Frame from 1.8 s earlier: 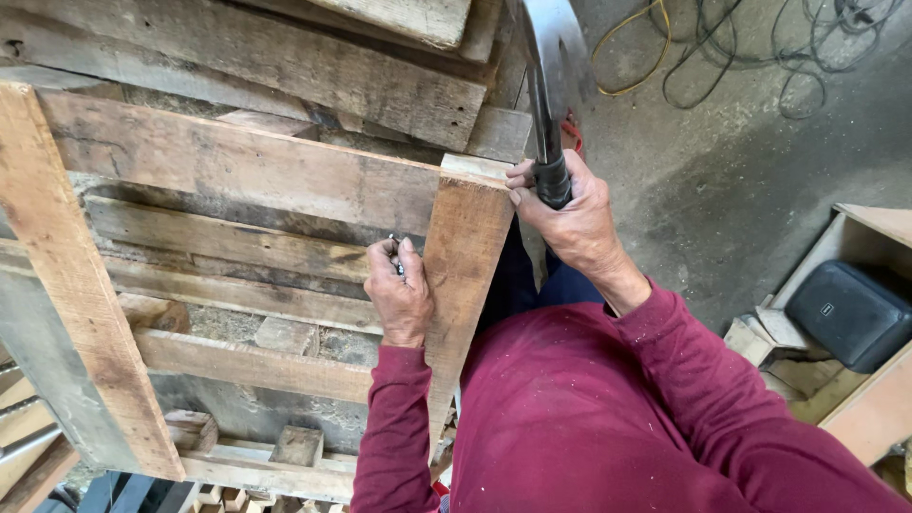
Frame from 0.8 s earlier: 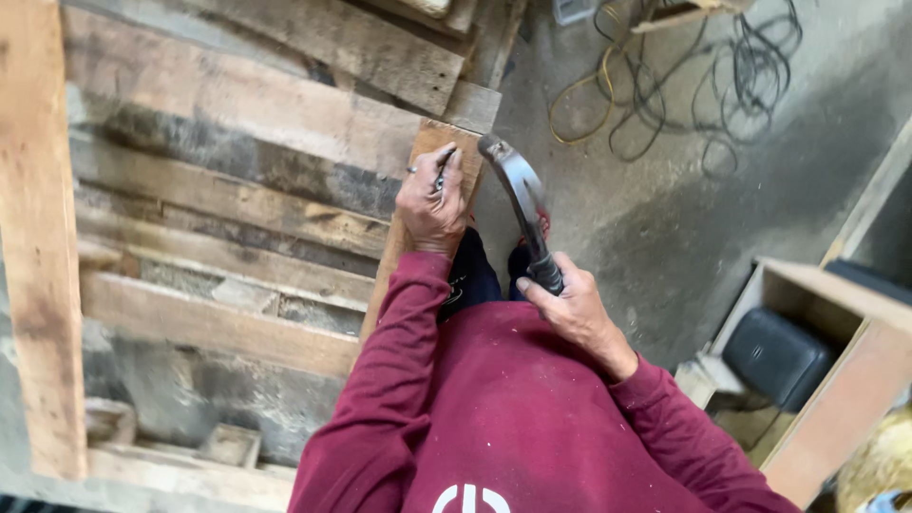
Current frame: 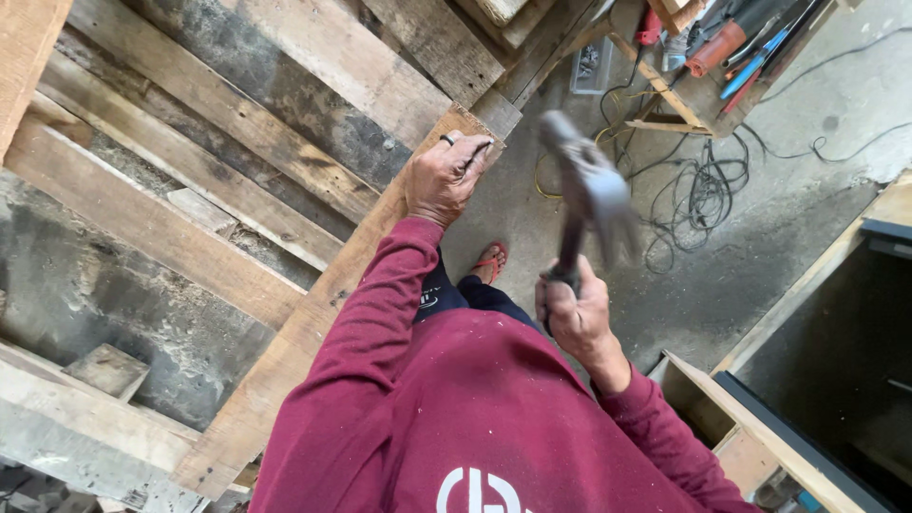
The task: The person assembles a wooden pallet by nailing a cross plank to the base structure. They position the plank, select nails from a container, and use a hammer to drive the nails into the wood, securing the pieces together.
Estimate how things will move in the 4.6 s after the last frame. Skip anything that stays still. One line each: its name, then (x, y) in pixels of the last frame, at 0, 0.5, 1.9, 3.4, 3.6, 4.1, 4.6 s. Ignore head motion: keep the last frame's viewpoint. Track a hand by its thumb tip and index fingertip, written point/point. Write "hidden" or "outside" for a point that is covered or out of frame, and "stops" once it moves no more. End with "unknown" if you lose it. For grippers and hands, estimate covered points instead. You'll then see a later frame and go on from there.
claw hammer with black grip: (576, 221) (588, 207) (535, 227) (502, 237) (449, 252) (288, 375) (194, 417)
bunch of dark nails: (466, 162) (436, 148) (408, 144) (403, 286) (371, 325) (275, 448) (270, 483)
left hand: (486, 150)/(486, 138) (446, 130)/(439, 115) (411, 125)/(415, 121) (371, 270)/(375, 256) (338, 320)/(344, 307) (249, 456)/(257, 445) (248, 490)/(247, 473)
right hand: (552, 277)/(546, 275) (583, 265)/(575, 266) (537, 250)/(541, 266) (527, 266)/(532, 268) (486, 281)/(495, 280) (320, 392)/(337, 376) (210, 426)/(242, 430)

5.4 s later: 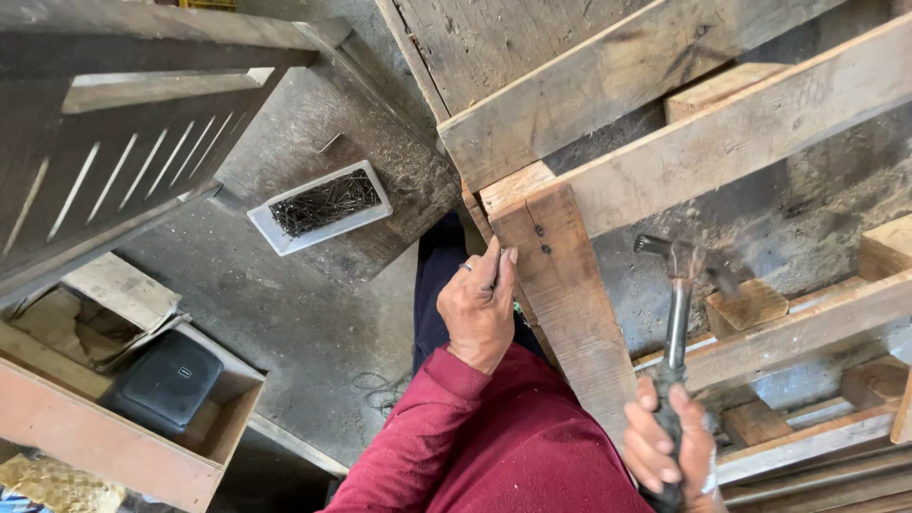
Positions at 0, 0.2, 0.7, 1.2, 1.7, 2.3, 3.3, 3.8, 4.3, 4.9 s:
claw hammer with black grip: (677, 335) (626, 339) (641, 334) (629, 315) (653, 313) (661, 314) (617, 255) (590, 311) (594, 327) (595, 324)
bunch of dark nails: (493, 282) (492, 282) (486, 277) (482, 281) (479, 279) hidden hidden hidden (477, 306) (463, 299)
left hand: (511, 256)/(499, 239) (512, 253)/(501, 238) (509, 254)/(500, 232) (505, 258)/(496, 237) (504, 256)/(493, 238) (502, 227)/(496, 208) (500, 226)/(494, 211) (499, 229)/(492, 204) (476, 279)/(486, 261) (452, 260)/(465, 262)
right hand: (682, 386)/(653, 403) (656, 380)/(630, 408) (680, 358)/(639, 392) (662, 323)/(629, 361) (673, 344)/(629, 371) (661, 389)/(646, 391) (648, 307)/(635, 330) (587, 379)/(584, 378) (591, 381)/(582, 361) (594, 384)/(581, 359)

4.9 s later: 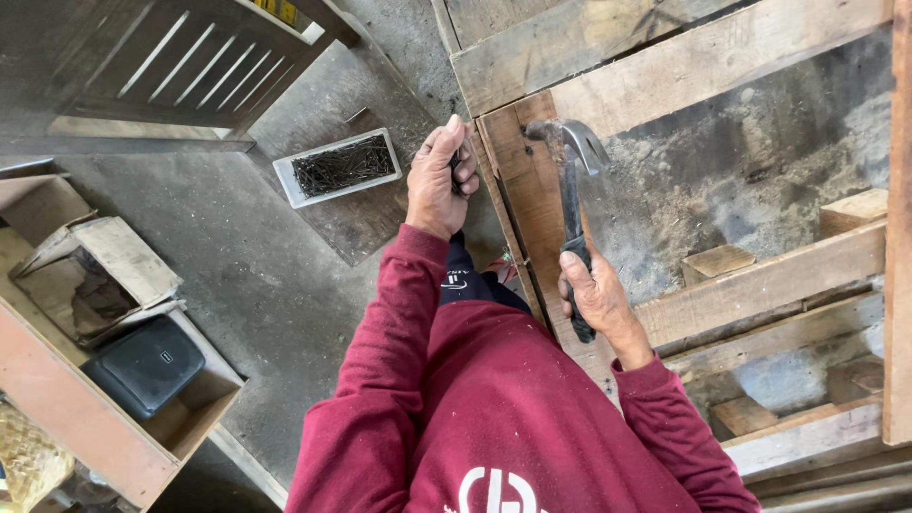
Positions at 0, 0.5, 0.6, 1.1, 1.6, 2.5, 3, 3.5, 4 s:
claw hammer with black grip: (571, 211) (574, 215) (584, 219) (585, 218) (605, 185) (634, 223) (620, 227) (583, 225) (590, 220)
bunch of dark nails: (457, 168) (502, 120) (504, 123) hidden hidden hidden (471, 161) (471, 127) hidden
left hand: (452, 123)/(462, 133) (529, 97)/(521, 87) (526, 95)/(521, 84) (535, 105)/(536, 88) (531, 108)/(533, 97) (496, 145)/(480, 133) (499, 149)/(485, 137) (497, 125)/(490, 106) (456, 140)/(472, 151)
right hand: (568, 256)/(559, 260) (570, 259)/(565, 267) (573, 266)/(570, 271) (579, 262)/(578, 276) (597, 244)/(592, 255) (640, 260)/(599, 276) (600, 273)/(586, 288) (575, 269)/(574, 279) (583, 266)/(578, 272)

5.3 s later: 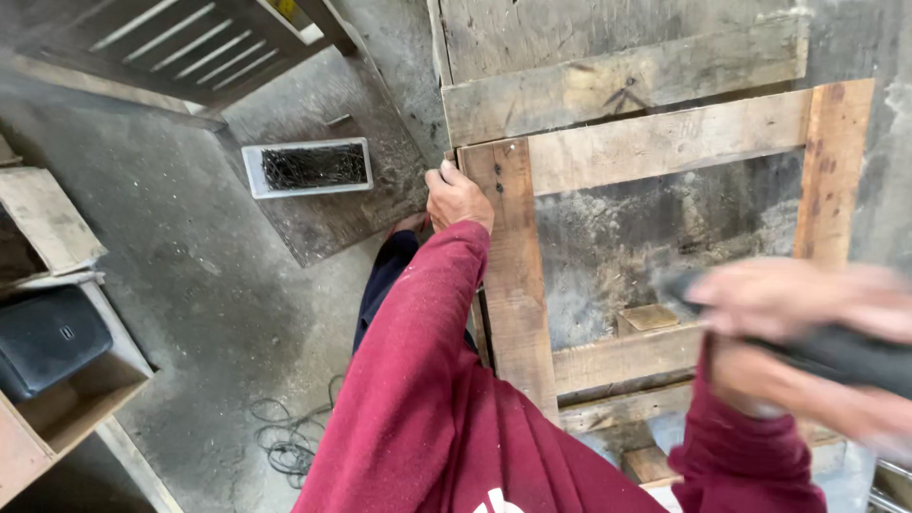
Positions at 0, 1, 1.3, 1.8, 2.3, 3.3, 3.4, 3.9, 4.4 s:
claw hammer with black grip: (826, 349) (834, 363) (616, 184) (564, 239) (515, 385) (535, 509) outside outside (429, 471)
bunch of dark nails: hidden hidden hidden hidden hidden (547, 293) (554, 322) hidden hidden
left hand: (445, 161)/(447, 173) (439, 166)/(445, 177) (442, 172)/(447, 182) (445, 161)/(452, 170) (528, 285)/(518, 277) (564, 309)/(569, 295) (568, 333)/(564, 323) (565, 365)/(550, 339) (573, 364)/(566, 345)
right hand: (794, 378)/(716, 307) (783, 362)/(750, 273) (610, 264)/(602, 263) (559, 284)/(548, 292) (477, 401)/(465, 406) (492, 496)/(483, 490) (495, 506)/(485, 501) outside (392, 494)/(389, 500)

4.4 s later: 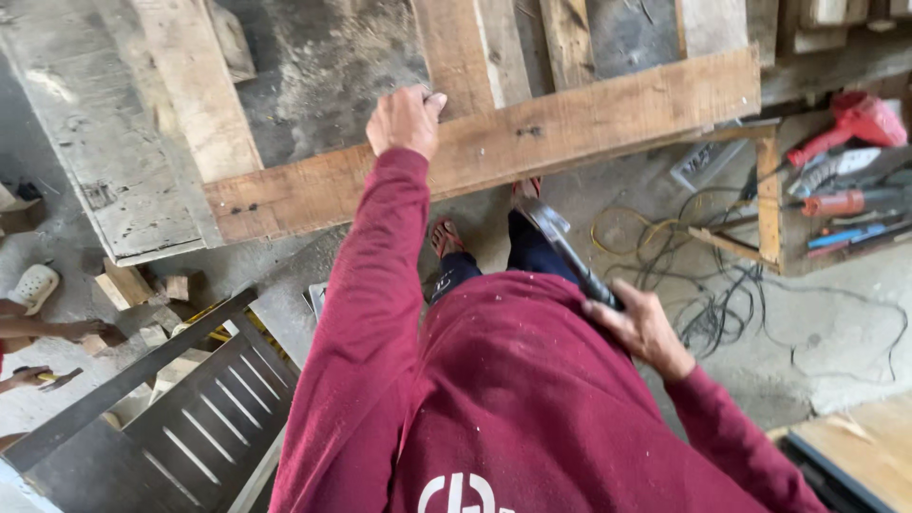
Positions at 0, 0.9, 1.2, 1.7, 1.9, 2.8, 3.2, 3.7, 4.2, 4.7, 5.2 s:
claw hammer with black grip: (573, 259) (600, 33) (600, 33) (600, 33) (600, 33) (600, 33) (600, 33) (600, 33) (599, 109) (598, 184) (528, 272)
bunch of dark nails: hidden hidden hidden hidden hidden hidden hidden (421, 229) (506, 272) (490, 285) (449, 283)
left hand: (443, 89)/(429, 96) (453, 164)/(437, 132) (451, 173)/(434, 141) (470, 193)/(451, 156) (473, 189)/(457, 152) (478, 192)/(465, 157) (442, 166)/(458, 147) (441, 207)/(423, 209) (496, 260)/(498, 243) (468, 269)/(475, 258) (420, 248)/(433, 250)
right hand: (588, 303)/(605, 303) (522, 216)/(517, 193) (481, 184)/(484, 117) (500, 187)/(484, 143) (509, 175)/(483, 176) (506, 173)/(490, 162) (499, 183)/(493, 141) (564, 209)/(562, 196) (594, 55)/(614, 53) (613, 249)/(619, 238) (557, 324)/(555, 290)

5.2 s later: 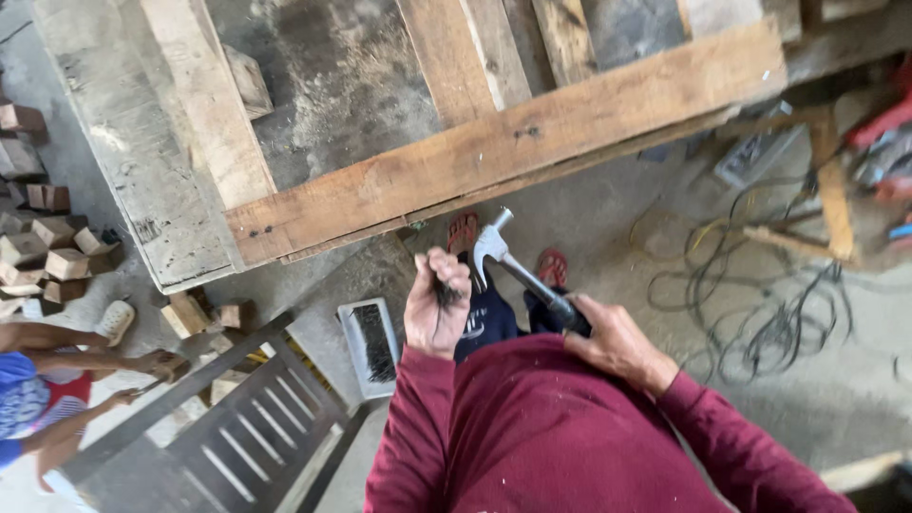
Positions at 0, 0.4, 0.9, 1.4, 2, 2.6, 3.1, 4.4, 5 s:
claw hammer with black grip: (530, 279) (469, 263) (508, 285) (543, 271) (561, 229) (580, 247) (561, 232) (596, 194) (664, 151)
bunch of dark nails: (446, 294) (398, 215) (417, 187) (465, 123) (475, 125) (456, 127) (474, 147) (431, 121) (420, 117)
left hand: (416, 260)/(427, 260) (387, 188)/(405, 171) (405, 154)/(416, 159) (489, 121)/(481, 133) (500, 124)/(485, 129) (484, 124)/(480, 122) (498, 149)/(491, 137) (447, 107)/(443, 114) (436, 104)/(431, 113)
right hand: (568, 334)/(565, 298) (506, 317)/(510, 278) (530, 346)/(533, 321) (530, 316)/(532, 320) (555, 263)/(535, 272) (550, 312)/(555, 299) (549, 290)/(558, 288) (611, 274)/(595, 276) (640, 260)/(632, 281)

